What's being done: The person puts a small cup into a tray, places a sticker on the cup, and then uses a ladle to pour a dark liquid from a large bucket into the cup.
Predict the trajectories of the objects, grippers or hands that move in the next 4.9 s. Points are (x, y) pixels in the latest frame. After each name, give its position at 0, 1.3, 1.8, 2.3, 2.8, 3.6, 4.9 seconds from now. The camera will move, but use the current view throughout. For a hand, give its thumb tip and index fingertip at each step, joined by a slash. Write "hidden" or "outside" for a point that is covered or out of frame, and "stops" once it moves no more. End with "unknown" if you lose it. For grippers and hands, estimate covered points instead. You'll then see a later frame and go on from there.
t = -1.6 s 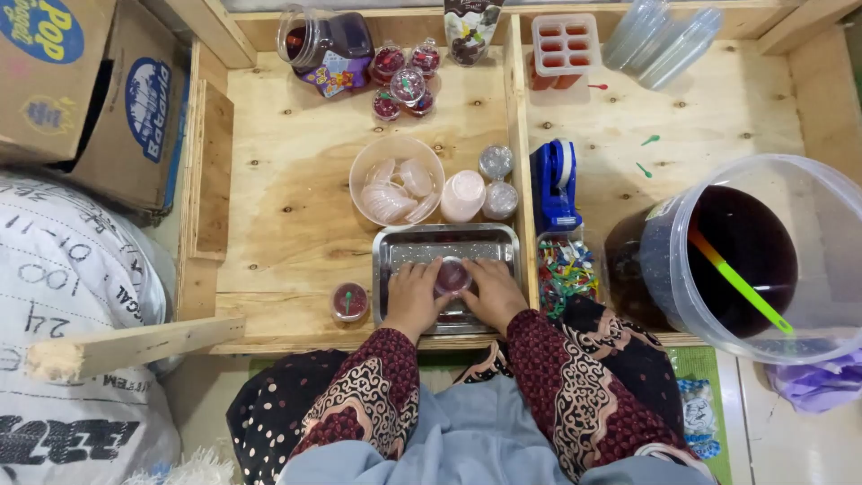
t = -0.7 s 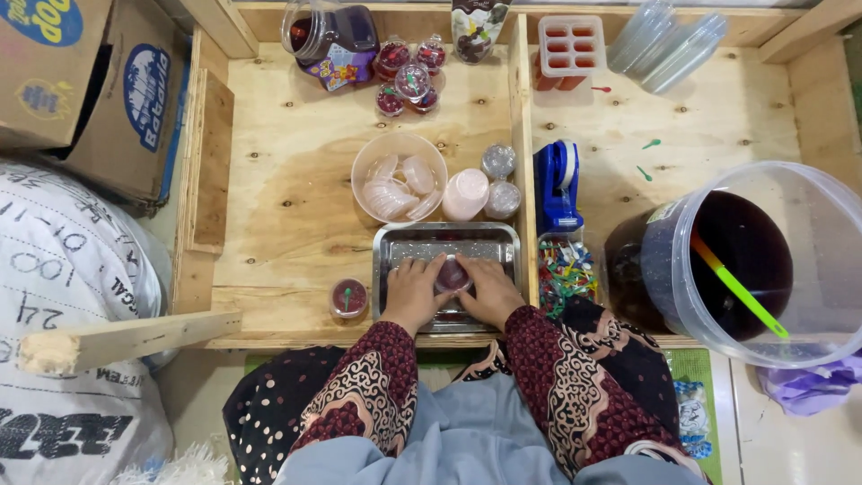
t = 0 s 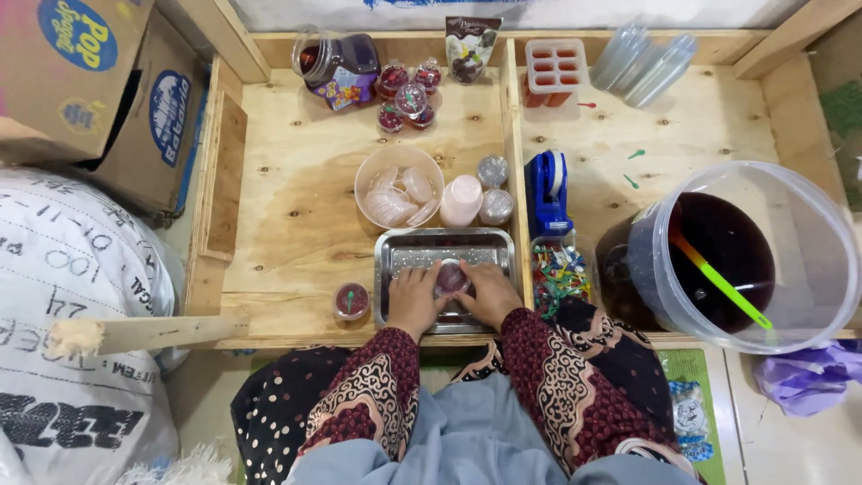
left hand: (450, 299)/(438, 265) (448, 296)/(433, 267) (449, 298)/(434, 266) (446, 301)/(432, 270) (488, 337)/(484, 301) (536, 312)/(540, 284) (558, 281)/(556, 273)
right hand: (458, 296)/(460, 262) (457, 291)/(465, 282) (461, 288)/(468, 284) (463, 295)/(466, 276) (506, 302)/(501, 289) (548, 273)/(544, 272) (563, 287)/(557, 273)

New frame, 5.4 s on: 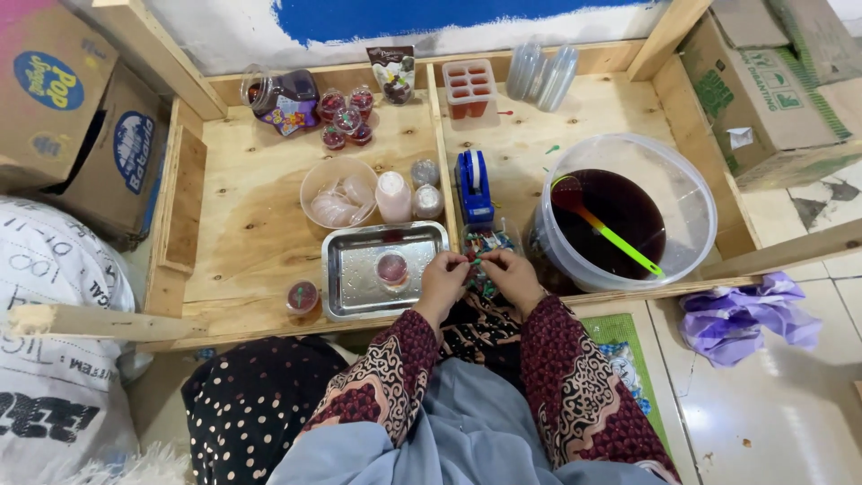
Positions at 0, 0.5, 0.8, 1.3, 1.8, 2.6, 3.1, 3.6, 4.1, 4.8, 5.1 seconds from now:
tiny green plastic spoon: (475, 260) (428, 267) (404, 266) (395, 266) (395, 266) hidden hidden hidden hidden hidden (391, 267)
left hand: (466, 264)/(466, 260) (384, 280)/(386, 268) (367, 285)/(369, 273) (372, 292)/(383, 271) (374, 293)/(382, 267) (387, 284)/(391, 274) (380, 281)/(388, 264) (380, 280)/(387, 265) (383, 285)/(389, 270) (395, 287)/(396, 266) (450, 267)/(450, 235)
right hand: (482, 264)/(480, 255) (440, 265)/(441, 263) (414, 258)/(416, 262) (401, 266)/(404, 269) (404, 265)/(407, 269) (396, 262)/(392, 260) (403, 275)/(406, 269) (402, 272)/(409, 272) (401, 268)/(407, 270) (408, 258)/(412, 252) (474, 228)/(477, 220)

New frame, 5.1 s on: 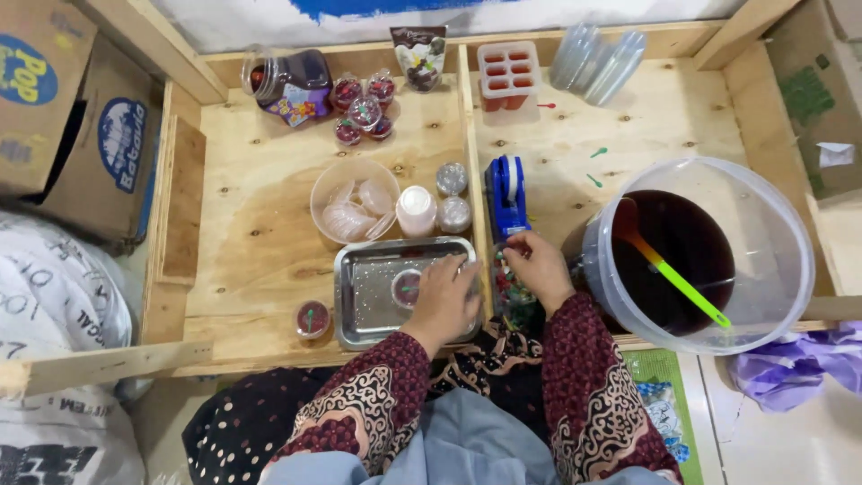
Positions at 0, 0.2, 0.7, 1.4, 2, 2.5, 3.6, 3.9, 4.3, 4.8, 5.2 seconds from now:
left hand: (479, 300)/(480, 264) (514, 284)/(513, 242) (519, 274)/(516, 238) (516, 271)/(514, 247) (514, 274)/(512, 254) (515, 275)/(511, 256) (399, 358)/(396, 336) (392, 341)/(392, 321) (391, 330)/(397, 307) (405, 314)/(406, 292) (405, 308)/(410, 288)
right hand: (505, 253)/(509, 242) (521, 246)/(527, 242) (517, 229)/(523, 221) (515, 220)/(515, 222) (521, 240)/(519, 243) (517, 239)/(516, 243) (451, 283)/(453, 278) (433, 300)/(433, 295) stops

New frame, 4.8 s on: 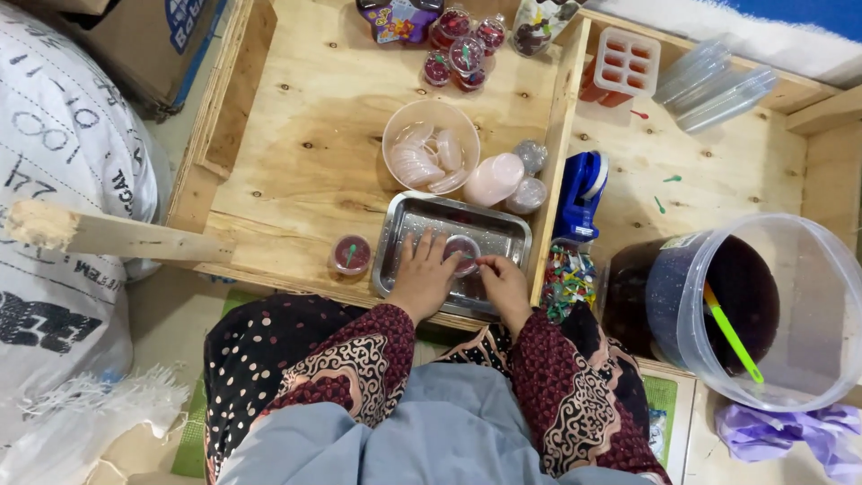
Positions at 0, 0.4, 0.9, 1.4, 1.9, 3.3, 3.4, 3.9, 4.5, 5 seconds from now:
left hand: (454, 278)/(459, 256) (457, 272)/(466, 254) (462, 275)/(462, 265) (458, 272)/(456, 268) (456, 270)/(455, 258) (452, 252)/(458, 245) (448, 253)/(454, 245) (449, 253)/(445, 230) (456, 262)/(445, 237) (453, 262)/(446, 238)
right hand: (479, 268)/(476, 262) (473, 268)/(473, 262) (465, 277)/(465, 270) (464, 277)/(467, 270) (472, 268)/(472, 265) (473, 264)/(475, 263) (472, 262)/(474, 261) (467, 262)/(470, 263) stops

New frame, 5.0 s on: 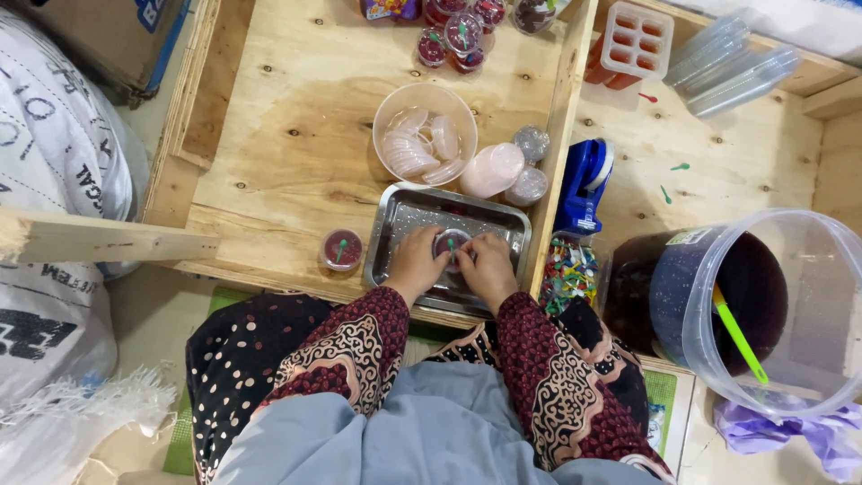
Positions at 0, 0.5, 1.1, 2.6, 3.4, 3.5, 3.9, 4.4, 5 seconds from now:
small lidded cup of dark red liquid: (451, 248) (452, 249) (451, 248) (410, 223) (357, 198) (355, 198) (352, 199) (354, 200) (350, 206)
tiny green plastic spoon: (450, 245) (451, 246) (451, 245) (406, 220) (354, 195) (350, 196) (348, 198) stops
left hand: (448, 256)/(441, 230) (446, 255)/(443, 232) (449, 256)/(443, 231) (382, 227)/(386, 206) (328, 204)/(337, 183) (333, 207)/(340, 186) (327, 208)/(331, 184) (333, 212)/(333, 188) (470, 226)/(469, 193)
right hand: (460, 255)/(464, 256) (455, 255)/(472, 245) (456, 252)/(469, 251) (436, 235)/(435, 214) (377, 203)/(385, 183) (371, 204)/(379, 187) (357, 222)/(355, 195) (389, 229)/(386, 203) (508, 197)/(521, 176)

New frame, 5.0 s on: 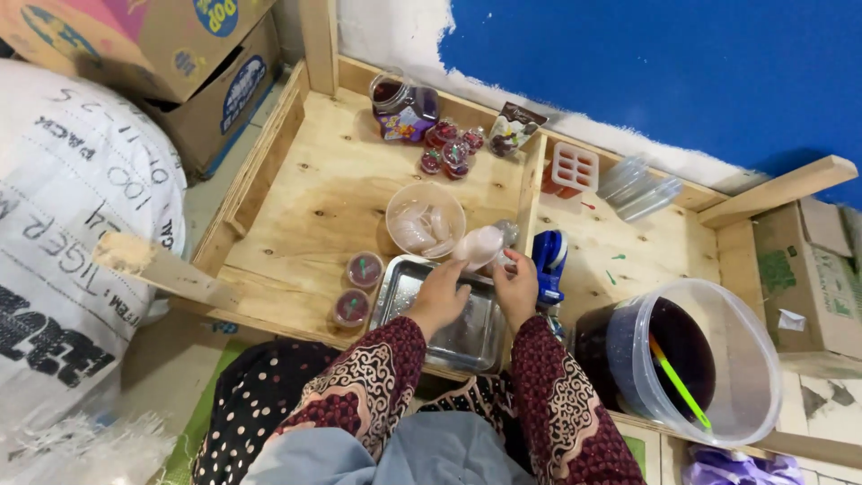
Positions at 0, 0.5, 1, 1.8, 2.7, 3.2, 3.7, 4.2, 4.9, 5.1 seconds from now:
empty clear plastic cup: hidden (483, 241) (507, 273) (537, 383) (720, 368) (707, 371) (706, 372) (708, 377) (704, 371) (700, 370)
green plastic ladle: (679, 384) (679, 384) (679, 384) (679, 384) (671, 369) (682, 367) (718, 354) (741, 368) (840, 429) (840, 440)
left hand: (468, 285)/(466, 260) (476, 267)/(480, 242) (477, 310)/(466, 271) (538, 414)/(531, 353) (719, 393)/(726, 339) (705, 395)/(712, 347) (709, 399)/(706, 349) (712, 401)/(706, 352) (712, 395)/(697, 349) (704, 392)/(700, 348)
right hand: (496, 266)/(506, 250) (479, 244)/(488, 225) (510, 283)/(529, 266) (564, 386)/(539, 368) (690, 395)/(690, 392) (702, 401)/(690, 401) (735, 384)/(742, 379) (767, 394)/(775, 394) outside outside

